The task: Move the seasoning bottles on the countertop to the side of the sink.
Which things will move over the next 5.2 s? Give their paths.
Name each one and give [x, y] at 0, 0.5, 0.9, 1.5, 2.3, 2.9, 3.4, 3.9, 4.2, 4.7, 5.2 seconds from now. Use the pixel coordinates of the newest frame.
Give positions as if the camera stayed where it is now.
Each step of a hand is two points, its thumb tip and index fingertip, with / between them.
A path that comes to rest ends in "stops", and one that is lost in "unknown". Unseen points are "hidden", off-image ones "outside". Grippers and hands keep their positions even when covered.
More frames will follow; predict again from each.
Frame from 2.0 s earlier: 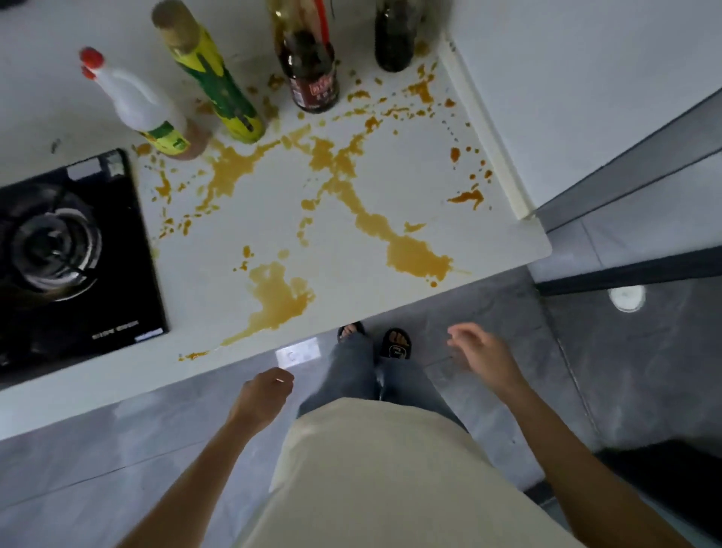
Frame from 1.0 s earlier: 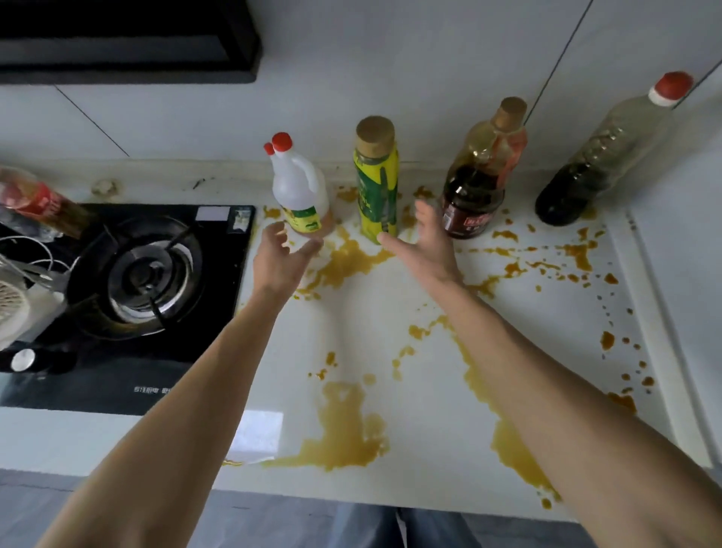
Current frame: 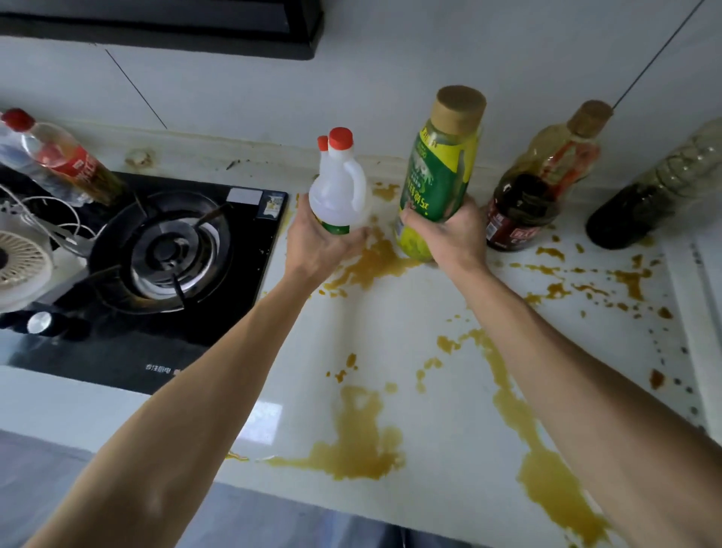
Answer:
white plastic jug with red cap: [337, 190] [316, 319] [281, 421] outside outside outside outside outside outside outside outside
green and yellow bottle with gold cap: [438, 175] [462, 302] [487, 415] [448, 485] outside outside outside outside outside outside outside
left hand: [368, 230]/[328, 196] [357, 367]/[309, 323] [325, 470]/[273, 420] outside outside outside outside outside outside outside outside
right hand: [405, 210]/[428, 198] [423, 340]/[449, 326] [450, 456]/[474, 429] [435, 547]/[457, 495] outside outside/[22, 522] outside outside outside outside outside

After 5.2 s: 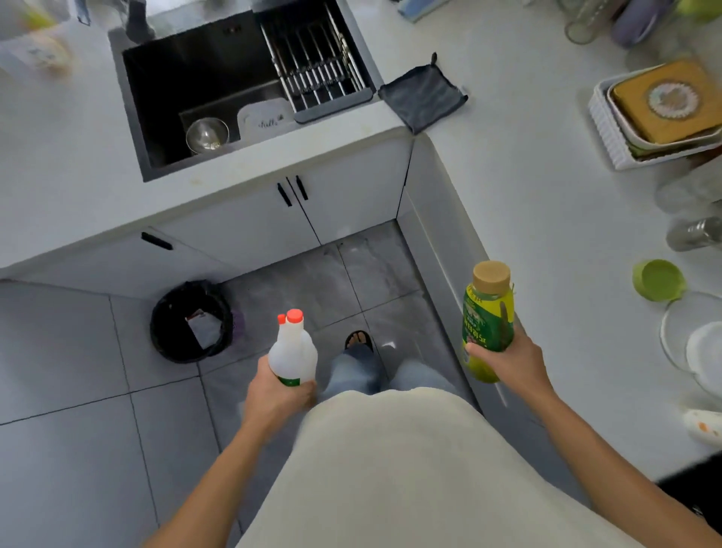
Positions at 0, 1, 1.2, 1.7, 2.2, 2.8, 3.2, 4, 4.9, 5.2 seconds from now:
white plastic jug with red cap: [292, 353] [314, 170] [337, 122] [453, 8] outside outside outside outside hidden hidden
green and yellow bottle with gold cap: [489, 320] [480, 147] [486, 130] [552, 58] [576, 4] outside outside outside hidden hidden
left hand: [309, 389]/[292, 368] [324, 207]/[306, 177] [344, 157]/[329, 129] [451, 45]/[442, 19] [519, 13]/outside [520, 17]/outside [440, 76]/[450, 71] [395, 152]/[395, 161] [466, 318]/[458, 320] [470, 334]/[463, 337]
right hand: [466, 345]/[484, 329] [454, 165]/[474, 161] [457, 145]/[477, 146] [514, 64]/[535, 71] [538, 16]/[562, 13] [531, 8]/[560, 3] [507, 113]/[516, 107] [476, 237]/[473, 239] [312, 398]/[318, 393] [368, 489]/[375, 486]

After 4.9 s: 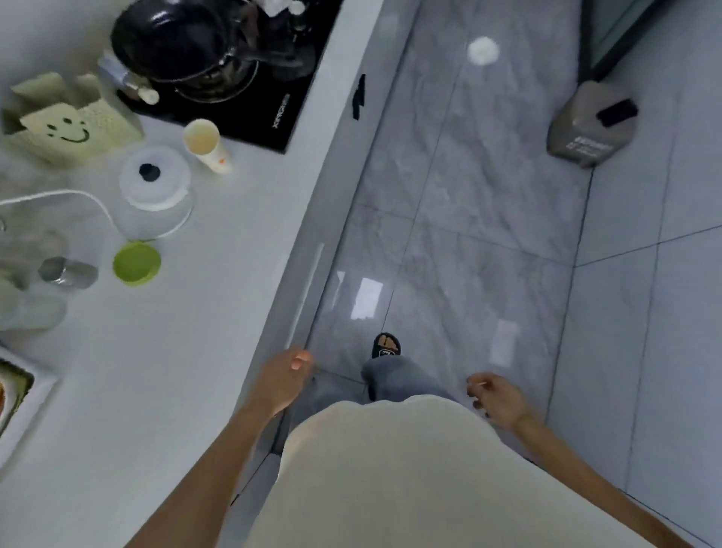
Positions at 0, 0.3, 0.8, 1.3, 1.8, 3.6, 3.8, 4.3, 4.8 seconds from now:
left hand: [304, 363]/[311, 366] [311, 345]/[318, 347] [358, 208]/[362, 216] [416, 116]/[415, 124] [403, 93]/[401, 103] outside outside outside outside
right hand: [476, 394]/[469, 392] [478, 299]/[471, 296] [499, 262]/[490, 261] [543, 217]/[536, 219] [558, 31]/[551, 34] outside outside outside outside

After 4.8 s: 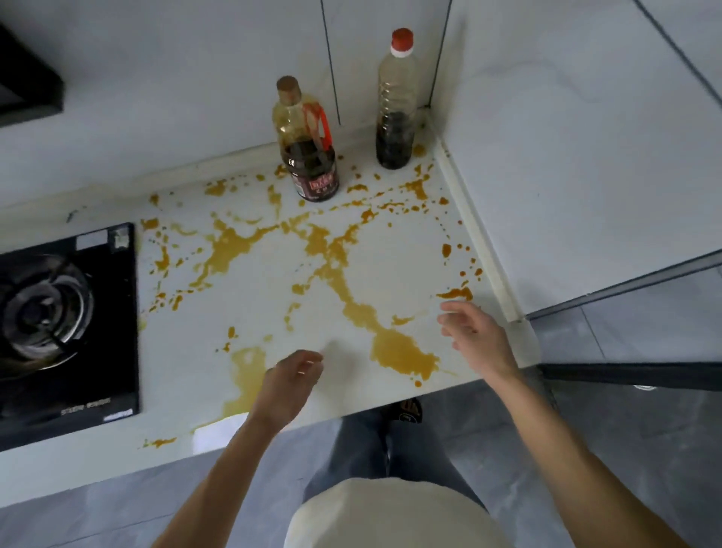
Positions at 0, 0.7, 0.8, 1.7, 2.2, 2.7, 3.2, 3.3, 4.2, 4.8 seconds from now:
soy sauce bottle with orange handle: [306, 144] [306, 144] [305, 139] [297, 176] [284, 305] [243, 394] outside outside outside outside
clear red-capped bottle of dark sauce: [396, 104] [396, 104] [396, 104] [425, 167] [445, 263] [442, 340] [317, 396] [281, 423] [123, 519] outside
left hand: [319, 367]/[325, 364] [333, 173]/[283, 151] [336, 171]/[287, 144] [329, 212]/[279, 179] [313, 345]/[262, 304] [288, 423]/[222, 392] outside outside outside outside
right hand: [443, 316]/[438, 307] [380, 149]/[425, 123] [375, 144]/[415, 115] [392, 207]/[419, 177] [415, 315]/[441, 275] [428, 402]/[443, 351] [329, 469]/[320, 408] [298, 498]/[282, 438] outside/[103, 539] outside

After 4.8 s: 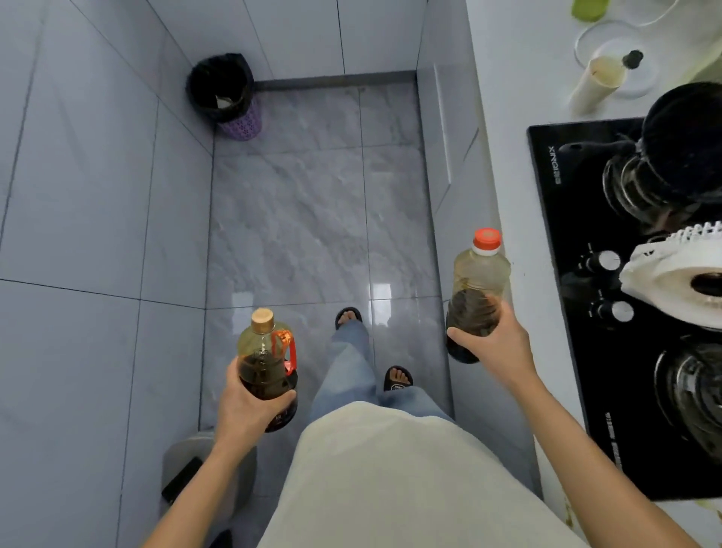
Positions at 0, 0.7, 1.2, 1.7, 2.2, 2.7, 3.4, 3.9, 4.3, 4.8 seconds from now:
soy sauce bottle with orange handle: [267, 368] [288, 171] [284, 90] [263, 31] outside outside outside outside outside outside
clear red-capped bottle of dark sauce: [477, 296] [465, 196] [447, 54] outside outside outside outside outside outside outside
left hand: [297, 396]/[252, 357] [304, 183]/[277, 153] [303, 93]/[274, 68] [277, 31]/[257, 7] outside outside outside outside outside outside
right hand: [448, 331]/[478, 299] [436, 217]/[467, 196] [422, 75]/[447, 58] outside outside outside outside outside outside outside

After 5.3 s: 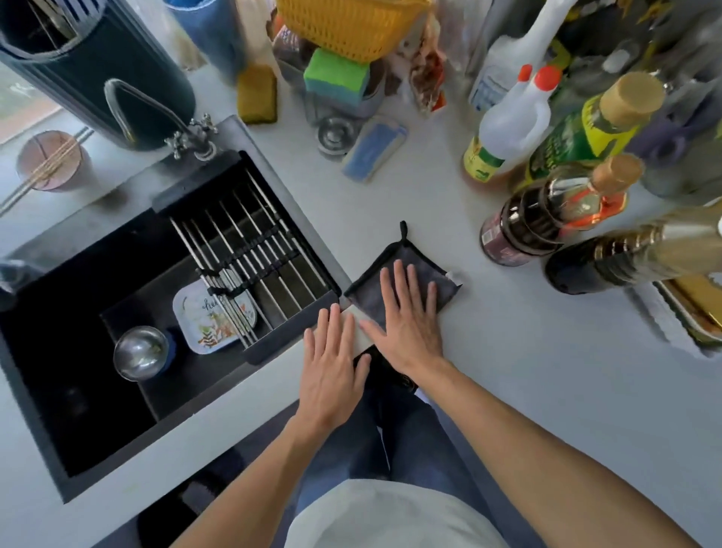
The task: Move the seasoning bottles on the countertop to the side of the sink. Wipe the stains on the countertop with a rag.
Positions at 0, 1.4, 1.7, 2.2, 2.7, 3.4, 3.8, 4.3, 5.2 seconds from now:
dark gray rag: [403, 285] [528, 471] outside outside outside outside outside outside outside
left hand: [364, 352]/[343, 314] [384, 396]/[384, 402] [408, 406]/[402, 413] outside outside outside outside outside outside
right hand: [363, 318]/[390, 270] [538, 485]/[542, 510] outside outside outside outside outside outside outside

